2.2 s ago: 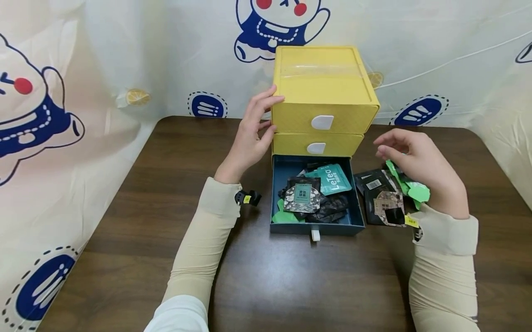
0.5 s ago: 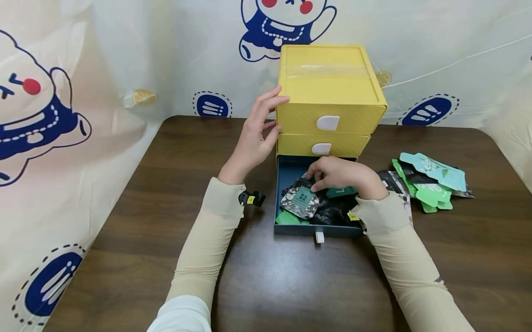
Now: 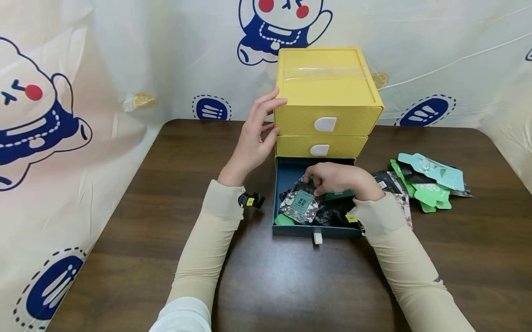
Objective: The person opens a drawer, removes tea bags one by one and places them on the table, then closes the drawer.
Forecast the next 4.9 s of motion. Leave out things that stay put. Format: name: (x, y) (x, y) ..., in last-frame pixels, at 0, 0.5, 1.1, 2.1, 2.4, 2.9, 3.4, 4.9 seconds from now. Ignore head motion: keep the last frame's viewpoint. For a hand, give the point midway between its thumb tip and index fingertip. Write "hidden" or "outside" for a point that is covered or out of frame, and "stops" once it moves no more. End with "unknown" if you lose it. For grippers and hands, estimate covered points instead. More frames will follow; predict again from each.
floral black tea bag with teal label: (301, 203) (297, 202) (302, 182) (373, 150) (409, 156) (420, 176) (403, 180) hidden
right hand: (303, 190) (302, 185) (313, 170) (391, 143) (427, 150) (435, 170) (415, 170) (311, 164)

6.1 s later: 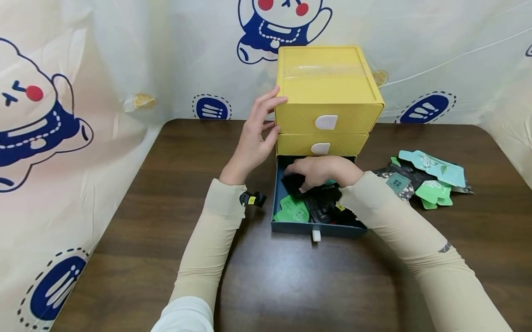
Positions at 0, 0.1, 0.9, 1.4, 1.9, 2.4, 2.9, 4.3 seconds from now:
black tea bag with barcode: (295, 184) (295, 187) (304, 197) (303, 188) (320, 178) (379, 159) (430, 172) (420, 197)
right hand: (284, 182) (285, 186) (287, 186) (289, 174) (311, 159) (382, 141) (436, 157) (390, 149)

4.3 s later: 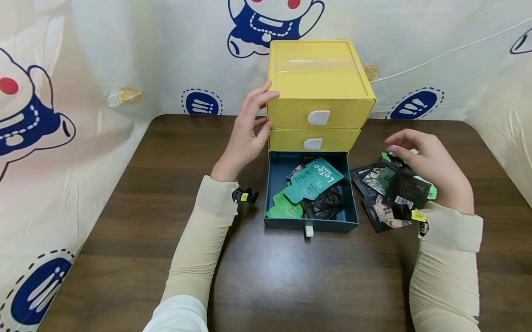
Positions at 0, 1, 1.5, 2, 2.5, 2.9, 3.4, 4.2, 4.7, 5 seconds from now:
teal LeTea pouch: (314, 180) (314, 180) (308, 186) (313, 197) (314, 196) (311, 186) (354, 159) (414, 166) (410, 171) (409, 170)
right hand: (382, 145) (297, 160) (290, 183) (293, 188) (296, 181) (296, 168) (351, 140) (420, 148) (420, 152) (418, 152)

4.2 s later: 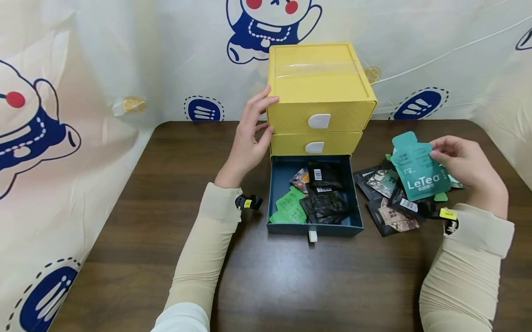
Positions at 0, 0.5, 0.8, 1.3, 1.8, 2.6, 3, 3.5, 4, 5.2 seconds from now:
black tea bag with barcode: (324, 174) (324, 174) (324, 174) (324, 174) (324, 174) (324, 174) (323, 177) (322, 185) (328, 198) (338, 189)
right hand: (424, 149) (424, 153) (422, 153) (414, 144) (353, 137) (304, 163) (308, 171) (307, 180) (309, 186) (325, 166)

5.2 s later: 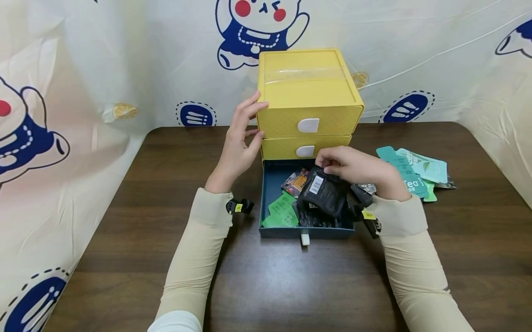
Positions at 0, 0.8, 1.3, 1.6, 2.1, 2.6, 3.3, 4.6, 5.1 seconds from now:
black tea bag with barcode: (325, 192) (416, 147) (417, 160) (410, 163) stops
right hand: (315, 169) (421, 138) (430, 154) (431, 153) (377, 128) (332, 139) (294, 169) (299, 190) (300, 180)

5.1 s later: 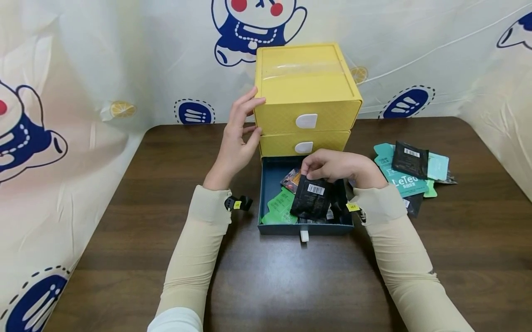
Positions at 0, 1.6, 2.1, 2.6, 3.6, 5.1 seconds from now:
black tea bag with barcode: (312, 198) hidden hidden (442, 203) stops

